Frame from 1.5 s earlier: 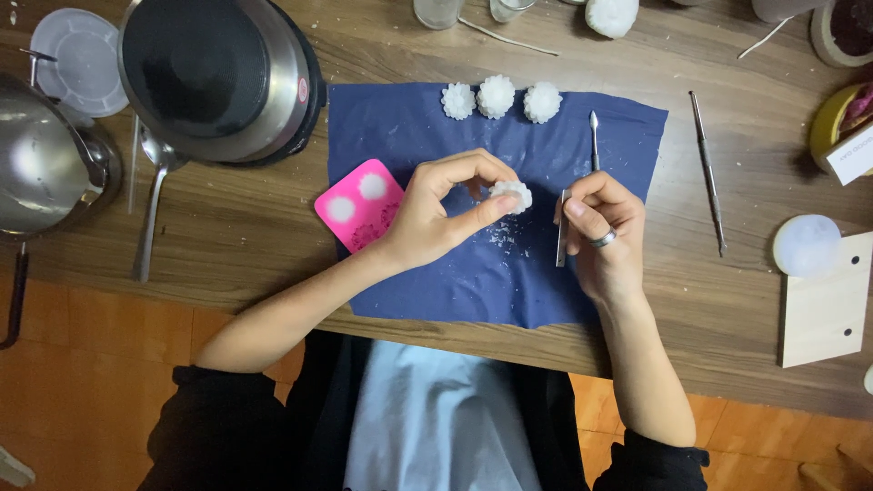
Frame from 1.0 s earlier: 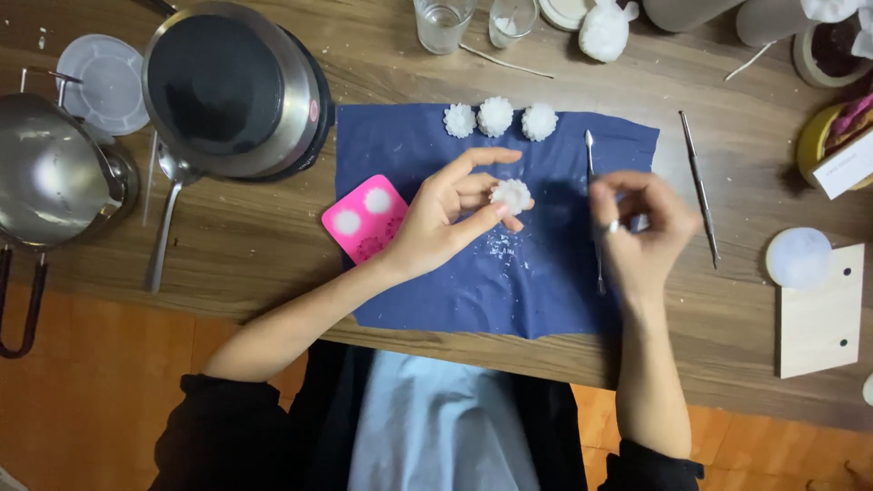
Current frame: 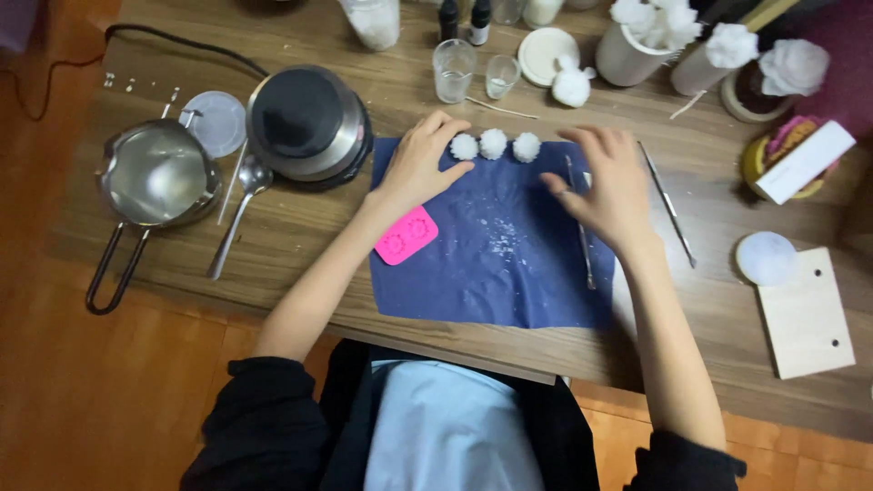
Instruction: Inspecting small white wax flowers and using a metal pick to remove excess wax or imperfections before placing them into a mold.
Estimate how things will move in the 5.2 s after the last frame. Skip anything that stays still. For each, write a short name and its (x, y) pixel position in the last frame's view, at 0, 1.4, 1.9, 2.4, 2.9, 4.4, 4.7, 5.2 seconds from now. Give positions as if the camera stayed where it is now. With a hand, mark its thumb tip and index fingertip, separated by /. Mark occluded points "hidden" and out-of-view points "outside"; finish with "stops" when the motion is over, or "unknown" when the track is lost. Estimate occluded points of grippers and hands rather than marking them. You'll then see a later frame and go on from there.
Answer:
pink silicone mold: (405, 235) (405, 235) (405, 235) (405, 235) (405, 235) (409, 224) (409, 230) (496, 234)
left hand: (468, 168)/(468, 129) (493, 159)/(505, 124) (496, 161)/(502, 134) (504, 178)/(508, 116) (416, 247)/(410, 226) (415, 252)/(385, 186) (417, 260)/(389, 189) (496, 270)/(493, 195)
right hand: (546, 178)/(562, 135) (520, 170)/(519, 141) (515, 171)/(514, 136) (550, 178)/(557, 135) (696, 203)/(710, 219) (808, 158)/(781, 165) (641, 221)/(639, 226) (538, 209)/(526, 200)

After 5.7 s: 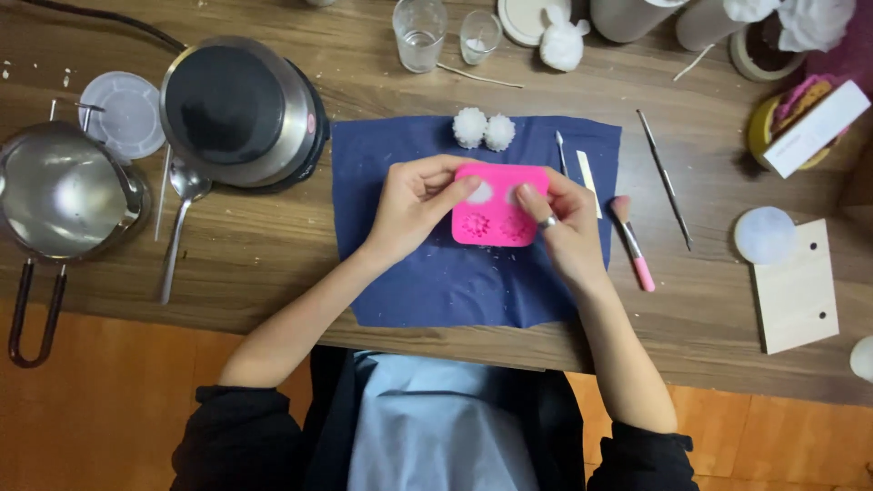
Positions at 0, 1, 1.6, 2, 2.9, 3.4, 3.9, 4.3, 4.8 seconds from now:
pink silicone mold: (499, 205) (490, 208) (502, 221) (507, 225) (504, 230) stops
left hand: (480, 182)/(488, 167) (482, 193)/(484, 163) (481, 188)/(490, 197) (484, 189)/(493, 201) (499, 226)/(489, 196) (490, 196)/(490, 197) (497, 212)/(495, 194) (497, 216)/(494, 192) (490, 199)/(489, 198)
right hand: (516, 179)/(512, 195) (512, 202)/(522, 159) (515, 191)/(510, 192) (523, 192)/(513, 198) (504, 191)/(501, 201) (508, 188)/(502, 200) (512, 186)/(505, 198) (514, 185)/(508, 196) (507, 188)/(502, 198)

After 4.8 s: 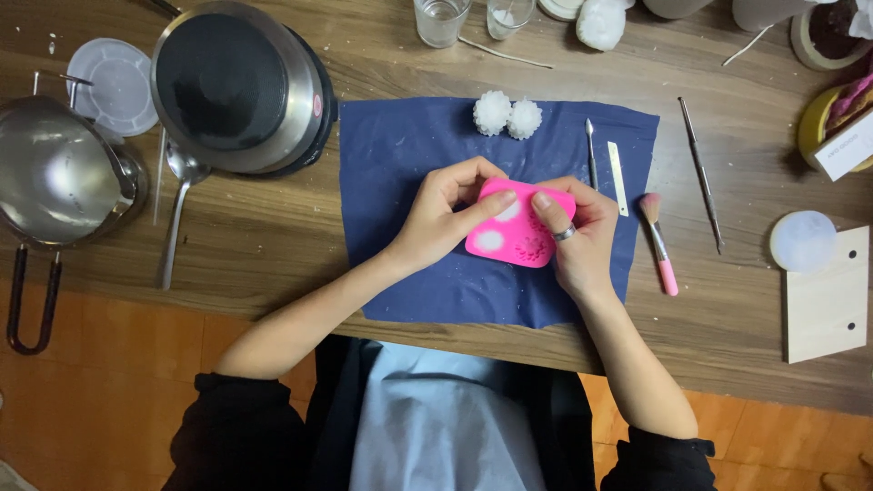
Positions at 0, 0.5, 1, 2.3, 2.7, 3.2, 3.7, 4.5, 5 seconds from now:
pink silicone mold: (520, 224) (522, 223) (520, 219) (522, 163) (533, 169) (535, 160) (531, 172) (515, 230) (513, 227)
left hand: (513, 198)/(511, 196) (521, 217)/(515, 192) (518, 204)/(515, 191) (487, 164)/(498, 169) (501, 194)/(513, 164) (506, 196)/(519, 160) (509, 218)/(523, 201) (535, 211)/(513, 251) (530, 216)/(508, 253)
right hand: (532, 187)/(526, 196) (536, 186)/(529, 196) (534, 185)/(528, 194) (510, 211)/(529, 190) (505, 198)/(532, 167) (506, 204)/(538, 169) (528, 212)/(566, 170) (540, 203)/(563, 173) (552, 193)/(561, 178)

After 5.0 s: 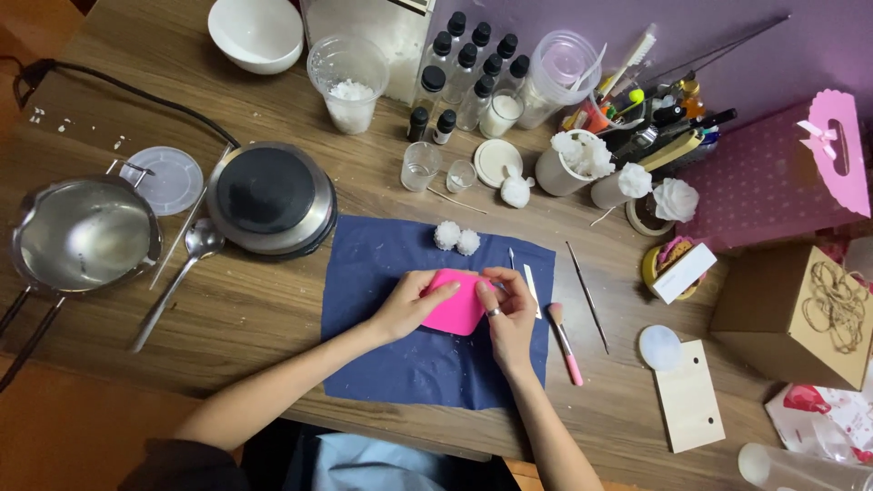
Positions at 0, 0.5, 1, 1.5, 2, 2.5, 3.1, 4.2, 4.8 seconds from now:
pink silicone mold: (454, 301) (454, 300) (440, 282) (438, 291) (442, 298) (444, 302) (444, 299) (450, 295) (462, 279)
left hand: (467, 284)/(451, 311) (470, 279)/(453, 309) (442, 258)/(431, 289) (452, 285)/(451, 270) (455, 298)/(456, 273) (458, 310)/(460, 276) (456, 306)/(458, 279) (462, 296)/(446, 258) (466, 314)/(456, 287)
right hand: (482, 284)/(488, 275) (479, 290)/(481, 274) (522, 275)/(495, 277) (489, 274)/(456, 269) (479, 293)/(446, 284) (482, 304)/(447, 287) (482, 297)/(442, 270) (492, 297)/(447, 271) (483, 308)/(476, 260)

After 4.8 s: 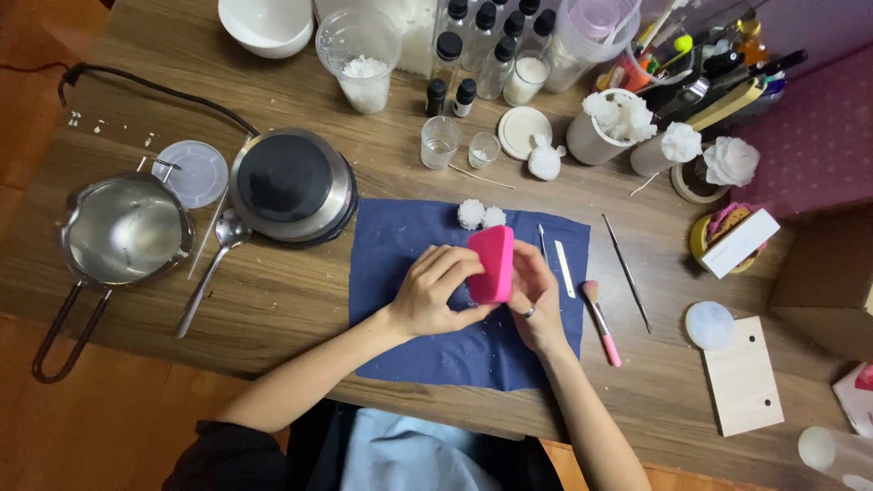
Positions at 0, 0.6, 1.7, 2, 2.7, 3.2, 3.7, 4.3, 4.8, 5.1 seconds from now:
pink silicone mold: (490, 265) (493, 258) (485, 280) (487, 287) (493, 279) (495, 281) (489, 277) (493, 285) (482, 279) (485, 285)
left hand: (494, 301)/(483, 275) (485, 301)/(472, 278) (478, 258)/(484, 264) (479, 255)/(488, 262) (471, 253)/(478, 261) (470, 249)/(478, 264) (481, 269)/(481, 265) (478, 261)/(486, 272) (468, 249)/(469, 259) (471, 260)/(471, 263)
right hand: (513, 296)/(505, 243) (476, 296)/(501, 265) (497, 274)/(504, 251) (508, 271)/(512, 250) (490, 267)/(497, 274) (495, 266)/(501, 276) (497, 265)/(498, 265) (521, 267)/(511, 272) (473, 288)/(487, 270) (474, 277)/(487, 283)

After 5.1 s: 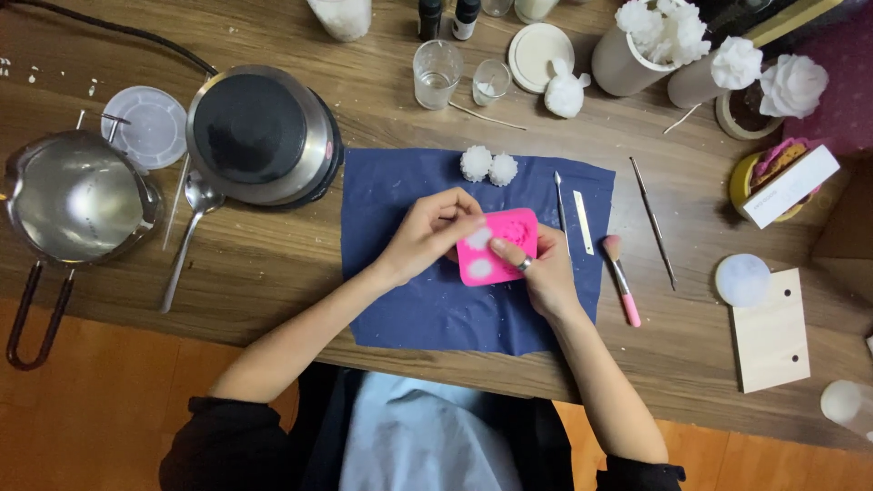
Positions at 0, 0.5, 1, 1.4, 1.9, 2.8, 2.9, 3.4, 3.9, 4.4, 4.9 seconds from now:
pink silicone mold: (496, 247) (495, 251) (497, 254) (501, 247) (500, 254) (492, 246) (494, 247) (498, 247) (513, 213) (491, 204) (491, 198)
left hand: (481, 219)/(480, 221) (481, 214)/(471, 240) (485, 221)/(479, 242) (494, 237)/(491, 229) (494, 228)/(497, 232) (482, 213)/(481, 230) (479, 212)/(480, 231) (491, 238)/(488, 238) (493, 247)/(488, 225) (489, 234)/(480, 199) (490, 229)/(484, 197)
right hand: (484, 239)/(498, 245) (485, 245)/(498, 255) (488, 248)/(503, 258) (506, 234)/(514, 245) (514, 238)/(517, 259) (484, 253)/(514, 203) (486, 255)/(516, 203) (489, 255)/(523, 191) (496, 250)/(517, 233) (504, 239)/(504, 219) (498, 232)/(508, 210)

